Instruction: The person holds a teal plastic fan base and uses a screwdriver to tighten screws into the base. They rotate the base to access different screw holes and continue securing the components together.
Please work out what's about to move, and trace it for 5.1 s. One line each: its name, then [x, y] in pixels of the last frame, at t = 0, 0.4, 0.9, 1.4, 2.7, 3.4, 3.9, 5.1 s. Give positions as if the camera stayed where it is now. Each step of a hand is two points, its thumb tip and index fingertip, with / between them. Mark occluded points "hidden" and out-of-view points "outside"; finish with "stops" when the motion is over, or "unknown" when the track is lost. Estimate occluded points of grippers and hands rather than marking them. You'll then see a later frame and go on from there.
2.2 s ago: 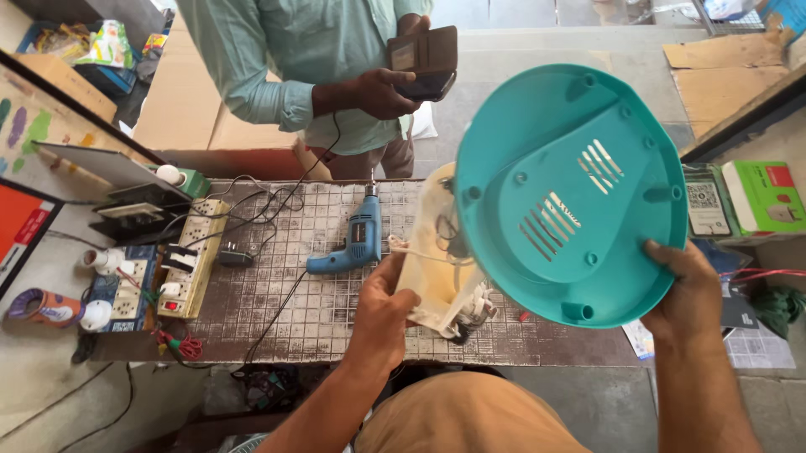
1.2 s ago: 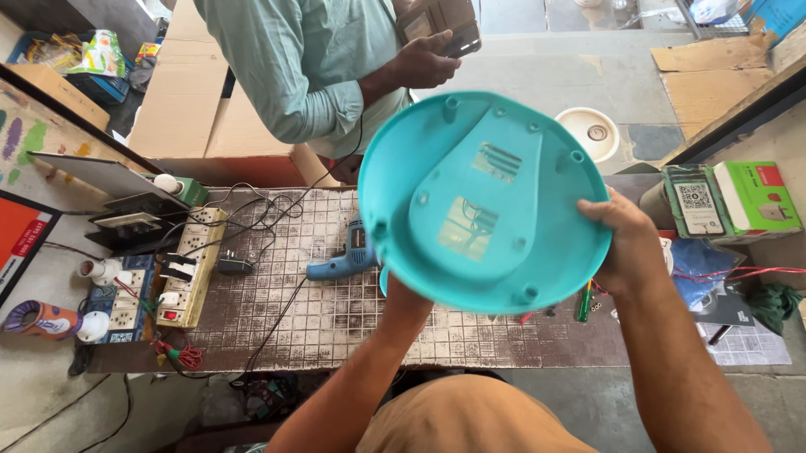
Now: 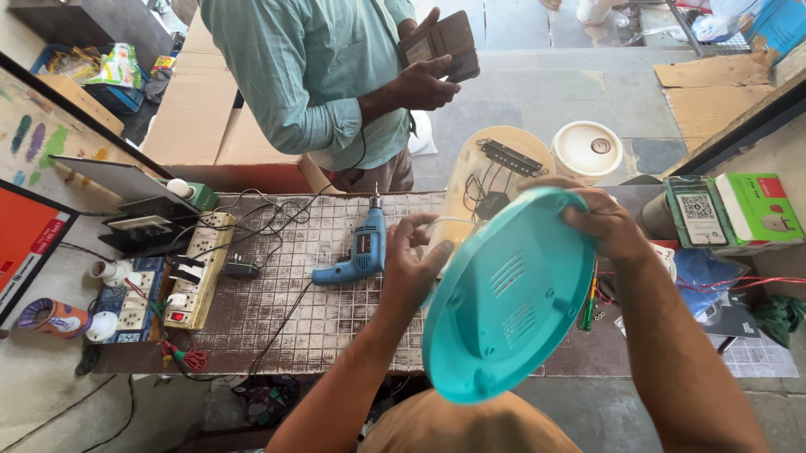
teal round plastic fan base: [510, 293] [555, 303] [572, 292] [549, 296] [534, 346] [531, 336] [524, 330] [531, 322]
left hand: [448, 246]/[434, 219] [398, 248]/[433, 234] [424, 267]/[423, 254] [406, 288]/[402, 264] [426, 267]/[410, 243] [434, 278]/[433, 264] [429, 272]/[429, 253] [438, 278]/[441, 262]
right hand: [568, 213]/[540, 212] [586, 214]/[552, 193] [593, 201]/[558, 191] [589, 207]/[557, 191] [581, 244]/[543, 242] [583, 238]/[546, 236] [578, 234]/[541, 227] [584, 232]/[549, 209]

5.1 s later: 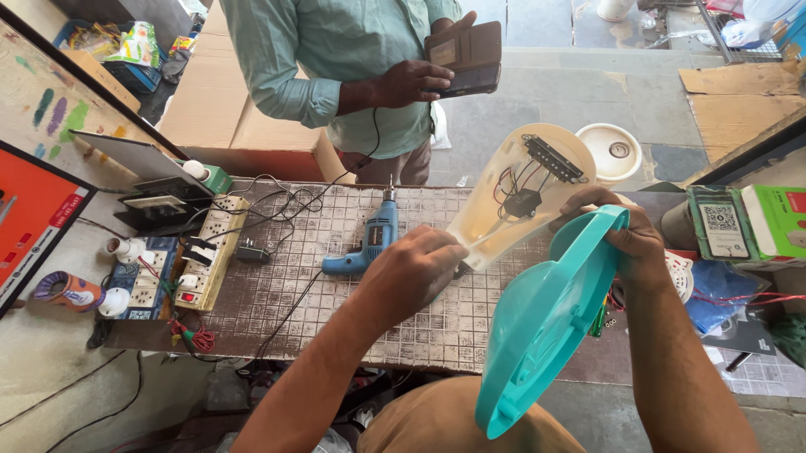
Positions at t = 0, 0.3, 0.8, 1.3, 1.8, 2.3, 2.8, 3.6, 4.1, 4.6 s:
teal round plastic fan base: [548, 321] [551, 325] [548, 318] [546, 217] [584, 237] [543, 227] [557, 219] [508, 209] [517, 203] [528, 202]
cream fan housing with wiring: [521, 194] [522, 193] [523, 191] [490, 216] [462, 238] [452, 239] [442, 241] hidden hidden hidden
left hand: [456, 271]/[461, 255] [452, 268]/[459, 248] [462, 248]/[452, 219] [444, 227]/[460, 215] [451, 213]/[464, 206] [441, 204]/[458, 200] [441, 196]/[458, 195] [426, 197]/[436, 183] [396, 183]/[435, 175] [432, 205]/[440, 192]
right hand: [610, 233]/[573, 207] [616, 237]/[574, 211] [616, 233]/[575, 211] [640, 185]/[630, 177] [536, 143]/[528, 129] [476, 153]/[465, 141] [478, 150]/[468, 141] [428, 146]/[424, 129] [439, 138]/[438, 126] [527, 83]/[526, 50]

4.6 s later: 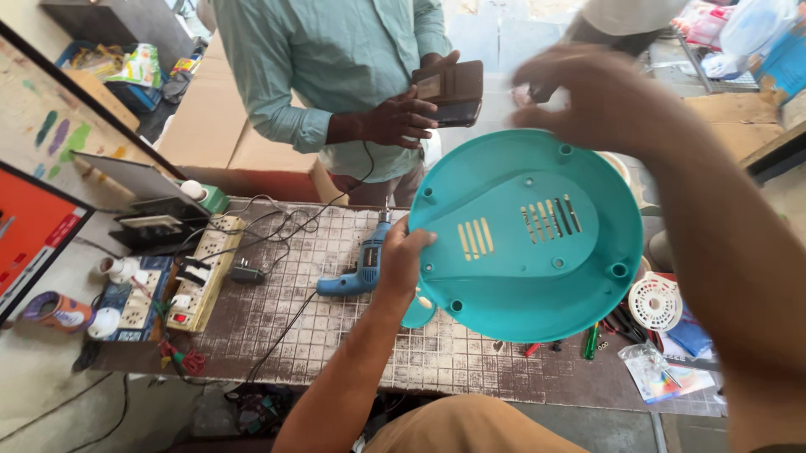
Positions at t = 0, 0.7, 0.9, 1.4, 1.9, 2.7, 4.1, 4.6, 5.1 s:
teal round plastic fan base: [525, 235] [522, 223] [515, 226] [525, 281] [533, 336] outside outside outside outside
left hand: [431, 234]/[439, 221] [431, 230]/[433, 212] [433, 230]/[429, 212] [435, 296]/[425, 267] [433, 278]/[439, 256] [391, 409]/[405, 376] [405, 445]/[412, 384] [409, 437]/[419, 375] [412, 441]/[427, 383]
right hand: [527, 123]/[527, 92] [617, 180]/[600, 186] [598, 189]/[579, 191] [611, 279]/[587, 263] [610, 404]/[606, 356] outside [590, 310]/[585, 303] [581, 310]/[583, 307] [568, 412]/[566, 407]

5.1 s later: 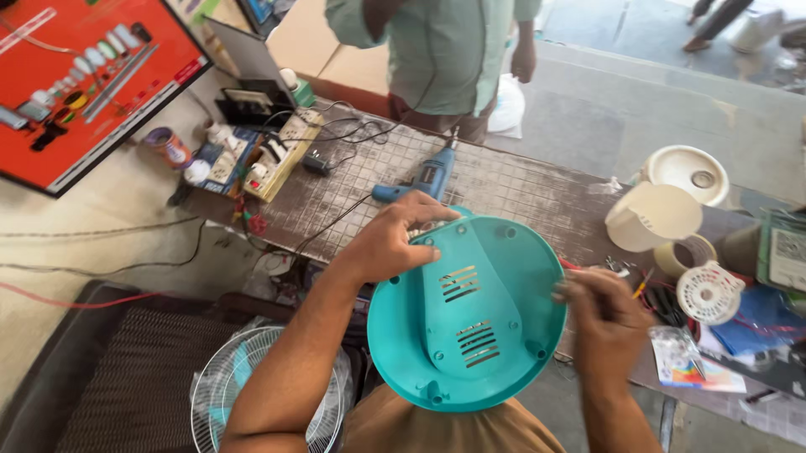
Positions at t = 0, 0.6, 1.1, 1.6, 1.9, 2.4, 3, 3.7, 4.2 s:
teal round plastic fan base: [466, 313] [455, 326] [452, 332] [461, 331] [463, 328] [465, 327] [469, 319] [451, 307] [462, 303]
small metal screw: hidden [468, 242] [466, 255] [465, 254] [466, 250] [470, 250] [477, 238] [447, 231] [461, 227]
left hand: [432, 257]/[456, 219] [433, 266]/[462, 220] [434, 270]/[470, 241] [438, 268]/[471, 237] [439, 267]/[472, 236] [441, 267]/[468, 234] [448, 260]/[467, 222] [419, 254]/[423, 222] [428, 249]/[431, 221]
right hand: [577, 283]/[576, 278] [480, 253]/[482, 241] [478, 260]/[474, 252] [474, 258]/[474, 252] [476, 257]/[475, 250] [477, 255]/[484, 250] [482, 252]/[507, 247] [635, 253]/[634, 248] [615, 254]/[620, 251]

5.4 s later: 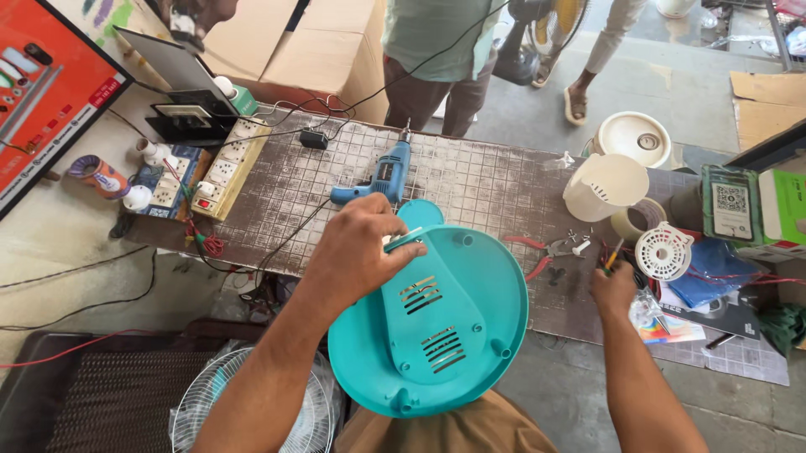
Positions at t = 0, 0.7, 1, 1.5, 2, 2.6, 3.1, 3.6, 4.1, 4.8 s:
teal round plastic fan base: [428, 322] [416, 327] [411, 327] [412, 327] [412, 326] [417, 326] [425, 327] [431, 321] [434, 323] [435, 332]
screwdriver with green handle and yellow shaft: [611, 260] [423, 303] [398, 300] [388, 306] [383, 313] [375, 311] [420, 302] [426, 298] [445, 307] [450, 298]
small metal screw: [419, 240] [410, 250] [400, 249] [395, 250] [394, 251] [395, 251] [414, 247] [418, 244] [423, 245] [436, 250]
left hand: [422, 253]/[402, 237] [408, 258]/[393, 243] [406, 259]/[390, 245] [408, 258]/[393, 243] [407, 257]/[391, 245] [406, 261]/[408, 228] [407, 259]/[417, 227] [404, 252]/[424, 220] [403, 254]/[431, 223] [410, 264]/[443, 233]
right hand: [599, 262]/[615, 256] [508, 314]/[479, 277] [510, 310]/[475, 275] [507, 311]/[471, 278] [508, 313]/[471, 281] [504, 306]/[462, 268] [498, 283]/[510, 254] [502, 272]/[505, 253] [496, 275]/[491, 245] [524, 297]/[512, 268]

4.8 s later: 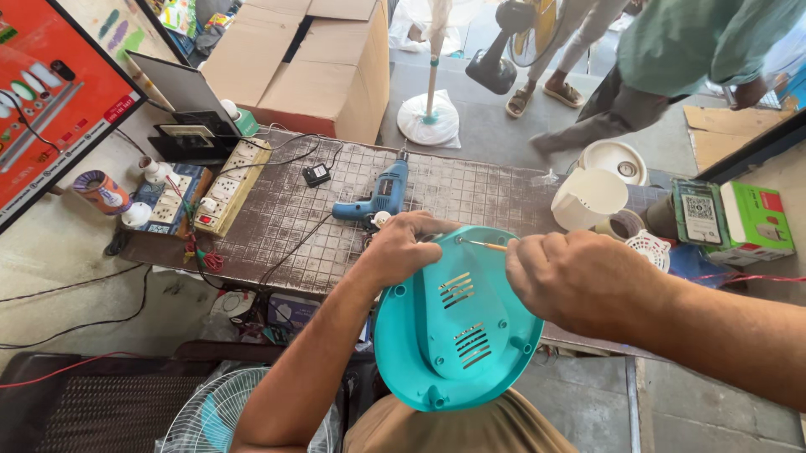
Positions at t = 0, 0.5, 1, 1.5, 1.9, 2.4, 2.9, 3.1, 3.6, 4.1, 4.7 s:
screwdriver with green handle and yellow shaft: [505, 248] [507, 251] [517, 257] [522, 255] [524, 250] [521, 247] [527, 247] [527, 256] [523, 263] [522, 259] [518, 269]
small metal screw: [460, 240] [465, 241] [473, 246] [479, 242] [478, 242] [475, 240] [481, 240] [479, 241] [473, 245] stops
left hand: [435, 255]/[462, 228] [438, 252]/[466, 232] [448, 255]/[474, 232] [451, 253]/[479, 230] [450, 255]/[482, 232] [445, 254]/[476, 230] [453, 251]/[479, 229] [453, 250]/[479, 227] [446, 253]/[474, 229] stops
right hand: [543, 278]/[530, 253] [549, 278]/[536, 251] [551, 282]/[537, 255] [551, 274]/[555, 261] [563, 282]/[539, 252] [556, 275]/[535, 242] [571, 275]/[541, 246] [560, 278]/[559, 270] [545, 270]/[550, 274] [547, 276]/[552, 274] [528, 273]/[533, 272]

